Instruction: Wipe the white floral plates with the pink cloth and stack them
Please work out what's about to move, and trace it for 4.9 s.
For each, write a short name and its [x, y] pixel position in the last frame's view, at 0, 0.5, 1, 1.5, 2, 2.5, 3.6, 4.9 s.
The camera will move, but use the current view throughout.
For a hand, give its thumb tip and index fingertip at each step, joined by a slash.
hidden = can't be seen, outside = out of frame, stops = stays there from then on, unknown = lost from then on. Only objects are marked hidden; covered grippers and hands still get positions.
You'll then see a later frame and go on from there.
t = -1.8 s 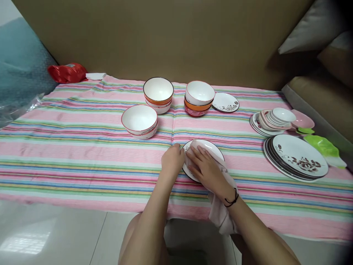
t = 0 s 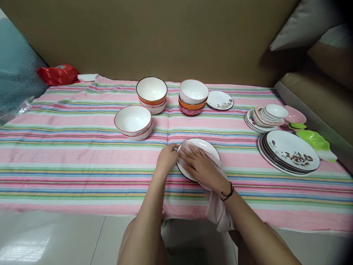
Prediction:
pink cloth: [216, 191] [216, 194] [218, 191] [217, 192] [212, 185] [216, 181] outside [225, 180]
left hand: [174, 154]/[182, 149] [174, 152]/[181, 148] [177, 149]/[183, 150] [178, 149]/[183, 149] [183, 142]/[184, 139] [187, 154]/[189, 155] [237, 240]/[241, 194] [177, 153]/[181, 158]
right hand: [184, 164]/[176, 152] [182, 167]/[173, 154] [198, 158]/[194, 146] [193, 164]/[187, 152] [196, 155]/[194, 144] [215, 157]/[220, 153] [336, 194]/[322, 176] [182, 168]/[178, 151]

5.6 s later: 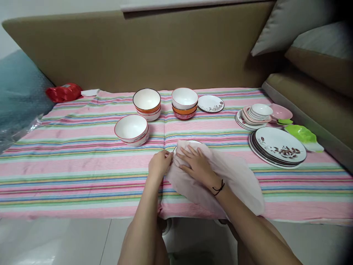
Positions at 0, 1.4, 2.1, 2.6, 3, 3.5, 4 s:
pink cloth: [220, 179] [219, 180] [221, 180] [219, 177] [226, 186] [219, 175] [227, 186]
right hand: [180, 165]/[176, 154] [182, 172]/[175, 159] [185, 176]/[175, 167] [185, 163]/[187, 149] [179, 186]/[186, 177] [181, 165]/[184, 151] [176, 193]/[192, 183]

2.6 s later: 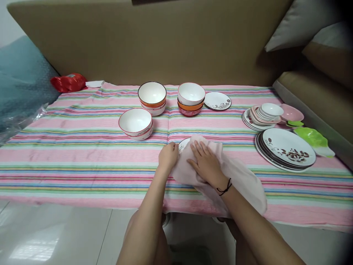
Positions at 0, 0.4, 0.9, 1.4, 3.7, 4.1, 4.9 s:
pink cloth: [222, 175] [229, 185] [222, 174] [230, 185] [222, 182] stops
right hand: [188, 160]/[191, 146] [180, 182]/[188, 174] [184, 161]/[187, 147] [178, 188]/[194, 180] [184, 172]/[178, 161] [183, 171]/[180, 161] [180, 178]/[181, 164]

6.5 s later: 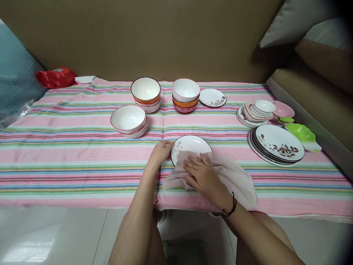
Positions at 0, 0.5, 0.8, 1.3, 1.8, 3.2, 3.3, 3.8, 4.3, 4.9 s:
white floral plate: [191, 153] [192, 153] [191, 153] [192, 153] [192, 153] [190, 158] [189, 158] [187, 148] [187, 152] [193, 164]
pink cloth: [218, 178] [216, 178] [217, 179] [213, 176] [211, 175] [209, 177] [209, 177] [208, 170] [208, 169] [211, 173]
left hand: [175, 142]/[175, 148] [175, 141]/[175, 147] [172, 141]/[175, 144] [165, 137]/[171, 143] [170, 144]/[171, 148] [180, 145]/[173, 152] [181, 146]/[172, 152] [172, 132]/[174, 139] [178, 132]/[177, 141] [198, 144]/[189, 150]
right hand: [182, 177]/[181, 168] [176, 180]/[176, 165] [180, 188]/[177, 172] [170, 171]/[167, 153] [171, 163]/[168, 148] [204, 151]/[205, 145] [205, 150]/[205, 145] [201, 145]/[198, 136] [196, 142]/[198, 130] [202, 139]/[203, 146]

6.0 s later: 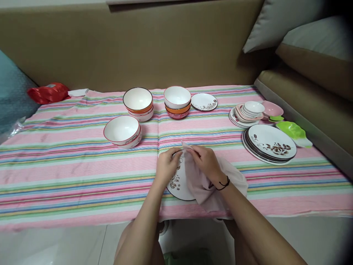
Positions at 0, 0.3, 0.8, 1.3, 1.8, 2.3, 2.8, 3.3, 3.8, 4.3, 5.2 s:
white floral plate: [185, 174] [184, 164] [182, 167] [183, 165] [186, 169] [191, 172] [187, 168] [187, 167] [190, 170] stops
left hand: [181, 151]/[184, 151] [170, 147]/[173, 147] [175, 147]/[177, 146] [170, 146]/[171, 145] [182, 153]/[179, 139] [186, 153]/[181, 140] [181, 147]/[176, 139] [178, 144]/[177, 141] [168, 142]/[176, 141] [171, 145]/[178, 142] [181, 150]/[172, 143]
right hand: [189, 149]/[194, 158] [196, 143]/[205, 154] [194, 148]/[189, 147] [195, 148]/[189, 141] [190, 150]/[182, 142] [190, 151]/[185, 146] [193, 148]/[188, 140] [185, 151]/[184, 140] [180, 158]/[179, 142] [177, 159]/[179, 144] [186, 153]/[187, 143]

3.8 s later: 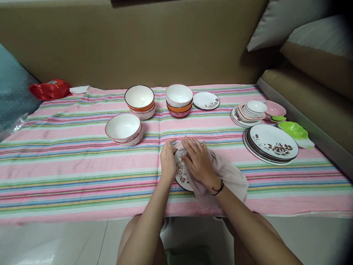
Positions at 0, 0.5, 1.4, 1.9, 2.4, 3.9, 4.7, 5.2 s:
white floral plate: [191, 169] [192, 169] [191, 169] [189, 167] [177, 148] [185, 174] [183, 153] [186, 176]
pink cloth: [213, 177] [214, 179] [215, 179] [211, 178] [211, 176] [217, 173] [218, 180] [219, 182]
left hand: [169, 141]/[177, 139] [172, 143]/[179, 140] [183, 148]/[173, 141] [179, 148]/[171, 141] [162, 139]/[155, 143] [181, 151]/[177, 158] [168, 140]/[168, 145] [182, 151]/[178, 159]
right hand: [181, 156]/[180, 141] [178, 157]/[180, 143] [187, 151]/[188, 141] [186, 153]/[182, 140] [198, 144]/[196, 138] [192, 147]/[200, 157] [202, 143]/[206, 152] [193, 150]/[200, 159]

